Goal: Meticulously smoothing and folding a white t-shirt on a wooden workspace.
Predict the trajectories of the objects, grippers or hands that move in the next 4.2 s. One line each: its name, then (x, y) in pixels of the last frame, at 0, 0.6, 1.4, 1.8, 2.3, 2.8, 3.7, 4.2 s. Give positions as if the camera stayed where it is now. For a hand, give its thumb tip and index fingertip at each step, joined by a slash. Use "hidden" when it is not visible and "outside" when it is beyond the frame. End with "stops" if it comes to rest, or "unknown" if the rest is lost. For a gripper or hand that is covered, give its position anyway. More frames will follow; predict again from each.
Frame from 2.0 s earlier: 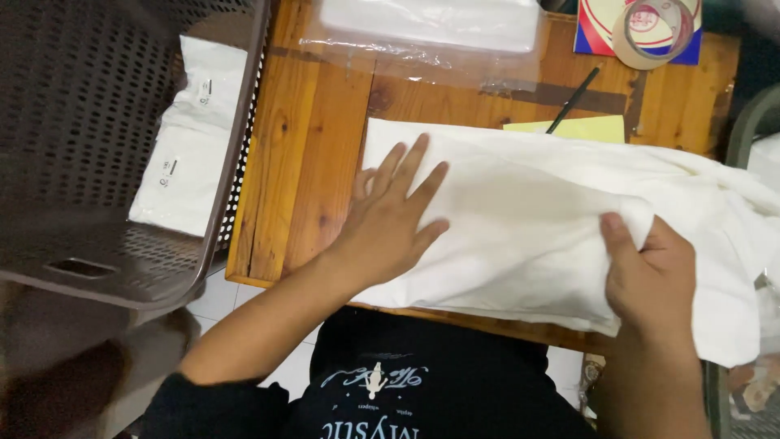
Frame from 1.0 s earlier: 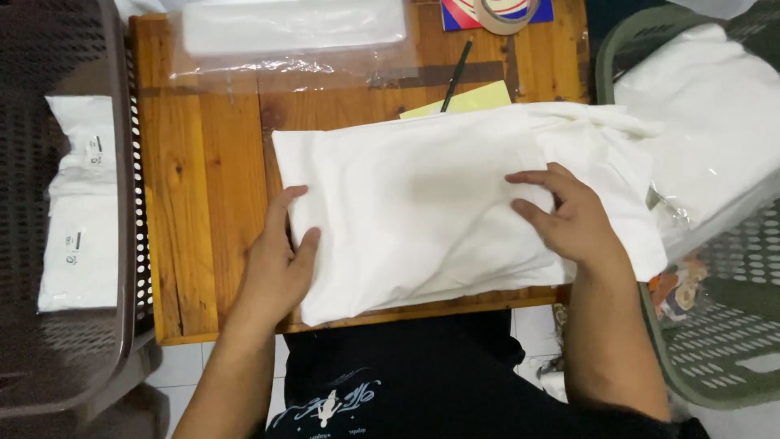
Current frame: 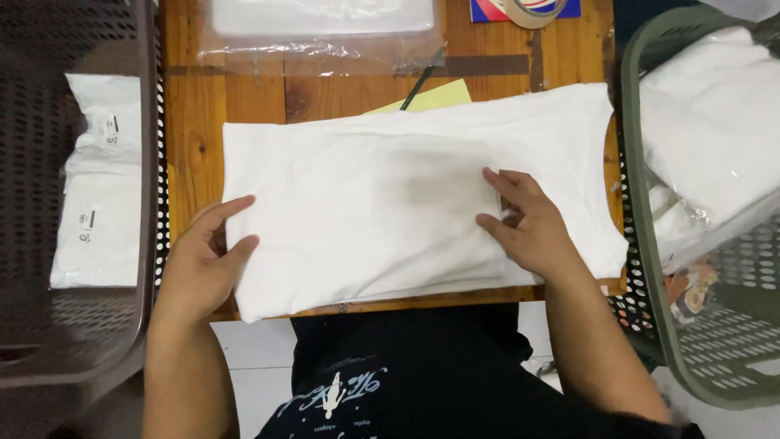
dark pencil: (422, 79) (422, 79) (408, 92) (454, 69) (501, 53) stops
left hand: (253, 240)/(252, 199) (286, 235)/(256, 200) (361, 259)/(349, 206) (359, 258)/(347, 206) (241, 228)/(207, 203) (254, 222)/(222, 212) (261, 230)/(247, 237) (229, 231)/(232, 189)
right hand: (481, 219)/(489, 177) (471, 171)/(494, 145) (421, 89)/(403, 79) (480, 66)/(475, 62) (461, 98)/(462, 64) (462, 222)/(496, 189) (476, 239)/(482, 210) (390, 245)/(402, 192)

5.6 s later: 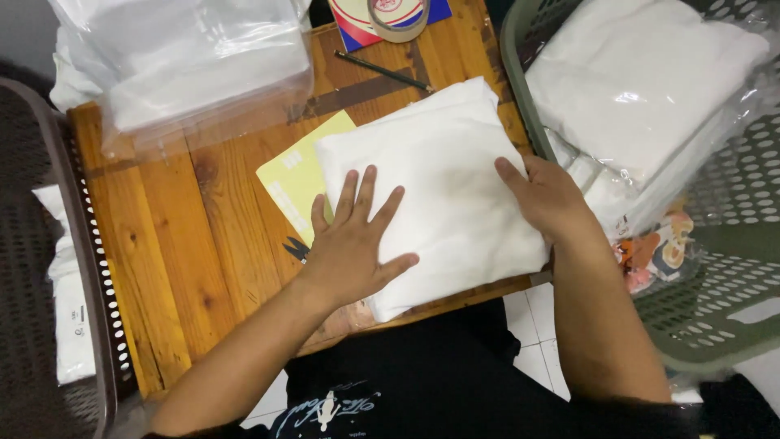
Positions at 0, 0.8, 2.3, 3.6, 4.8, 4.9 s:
white t-shirt: (433, 195) (434, 199) (431, 196) (383, 206) (392, 206) (392, 206)
left hand: (419, 254)/(397, 195) (366, 134)/(356, 134) (378, 293)/(399, 262) (284, 198)/(278, 190) (347, 143)/(320, 138) (345, 143)/(327, 137)
right hand: (497, 161)/(503, 169) (530, 218)/(520, 206) (455, 300)/(460, 230) (458, 160)/(474, 138) (466, 279)/(466, 264) (468, 271)/(470, 257)

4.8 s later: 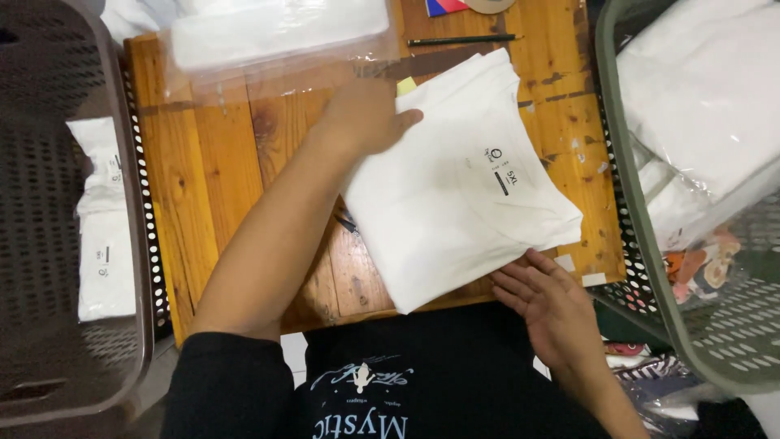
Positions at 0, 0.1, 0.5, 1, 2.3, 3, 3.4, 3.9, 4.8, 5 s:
white t-shirt: (453, 185) (454, 185) (462, 186) (464, 188) (240, 222) (380, 208) (365, 214) (381, 207) (290, 206) (372, 172)
yellow label sheet: (406, 87) (406, 87) (406, 87) (406, 87) (483, 109) (488, 56) stops
black thread snips: (347, 222) (347, 222) (347, 222) (347, 222) (456, 200) (470, 203) (485, 206) (485, 206) hidden hidden
left hand: (420, 113)/(387, 105) (418, 114)/(393, 105) (397, 129)/(392, 136) (418, 164)/(400, 156) (201, 294)/(164, 207) (424, 324)/(407, 259) (420, 194)/(389, 191) (338, 203)/(341, 194) (98, 246)/(63, 216) (173, 205)/(160, 177)
right hand: (528, 268)/(524, 254) (530, 261)/(530, 247) (548, 217)/(580, 196) (531, 219)/(592, 176) (454, 180)/(453, 140) (426, 241)/(385, 169) (415, 253)/(397, 189) (425, 196)/(446, 129) (497, 172)/(556, 61) (537, 166)/(601, 71)

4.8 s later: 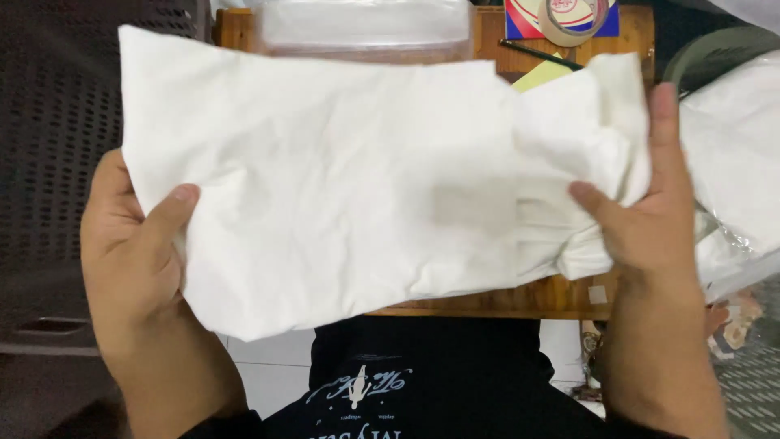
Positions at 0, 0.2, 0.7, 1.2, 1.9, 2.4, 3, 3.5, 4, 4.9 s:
white t-shirt: (378, 183) (448, 168) (439, 178) (450, 179) (486, 180) (511, 168) (460, 180) (462, 177) (468, 172) (459, 184)
left hand: (194, 187)/(169, 153) (251, 166)/(242, 138) (455, 271)/(454, 223) (468, 261)/(489, 228) (617, 237)/(616, 235) (590, 149)/(604, 130) (520, 136)/(504, 102) (623, 139)/(601, 123) (625, 136)/(601, 131) (613, 134)/(601, 135)
right hand: (569, 188)/(656, 92) (603, 191)/(687, 111) (640, 246)/(675, 180) (626, 257)/(641, 216) (621, 282)/(628, 275) (664, 229)/(675, 210) (594, 181)/(608, 170) (604, 191)/(598, 177) (627, 182)/(614, 164) (616, 132)/(612, 131)

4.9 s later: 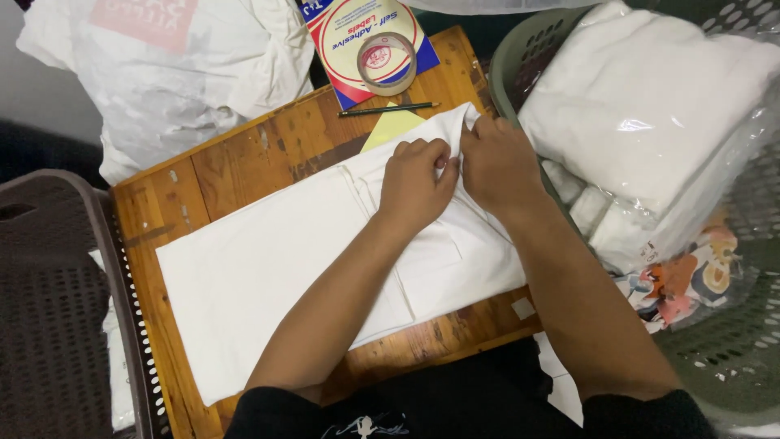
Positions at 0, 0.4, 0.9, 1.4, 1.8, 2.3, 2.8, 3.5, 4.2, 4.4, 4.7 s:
white t-shirt: (341, 259) (338, 259) (338, 259) (341, 254) (329, 261) (305, 275) (264, 294) (226, 305) (301, 266) (273, 287) (269, 293)
left hand: (453, 162)/(445, 165) (447, 165)/(449, 153) (458, 148)/(469, 126) (336, 204)/(350, 185) (239, 319)/(218, 287) (271, 381)/(235, 338) (234, 390)/(222, 376) (266, 366)/(288, 343) (253, 320)/(259, 314) (252, 339)/(258, 330) (233, 385)/(238, 375)
right hand: (469, 150)/(468, 149) (485, 131)/(479, 105) (474, 184)/(474, 166) (428, 204)/(437, 169) (383, 217)/(387, 186) (326, 255)/(331, 205) (277, 273)/(266, 229) (205, 276)/(183, 212) (228, 283)/(226, 243) (229, 268)/(199, 218) (254, 258)/(241, 212)

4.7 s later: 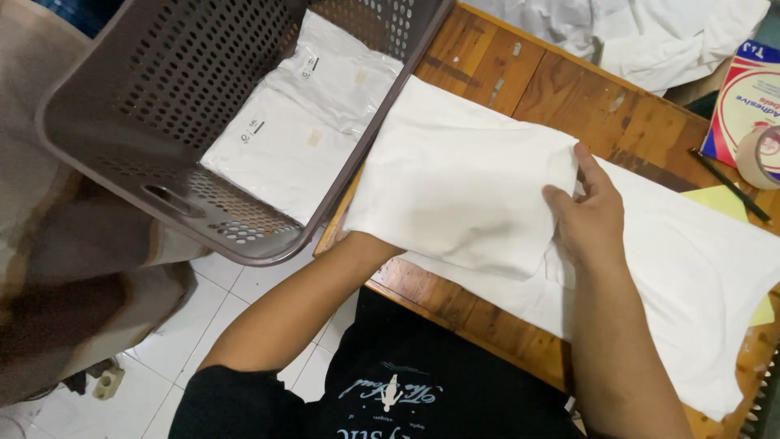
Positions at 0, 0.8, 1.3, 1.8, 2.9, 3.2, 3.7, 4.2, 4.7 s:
white t-shirt: (548, 232) (544, 228) (557, 230) (553, 240) (536, 237) (535, 234) (532, 221) (563, 237) (616, 263)
left hand: (449, 267)/(428, 255) (422, 242)/(415, 251) (439, 268)/(437, 279) (384, 251)/(400, 237) (423, 288)/(424, 252) (372, 254)/(364, 230) (361, 233)/(353, 211) (378, 232)/(345, 214) (462, 232)/(454, 196)
right hand: (550, 191)/(581, 148) (545, 211)/(558, 169) (543, 240)/(552, 205) (564, 159)/(584, 152) (441, 164)/(440, 122) (426, 158)/(426, 114) (385, 256)/(384, 207) (434, 219)/(449, 173) (495, 170)/(481, 156)

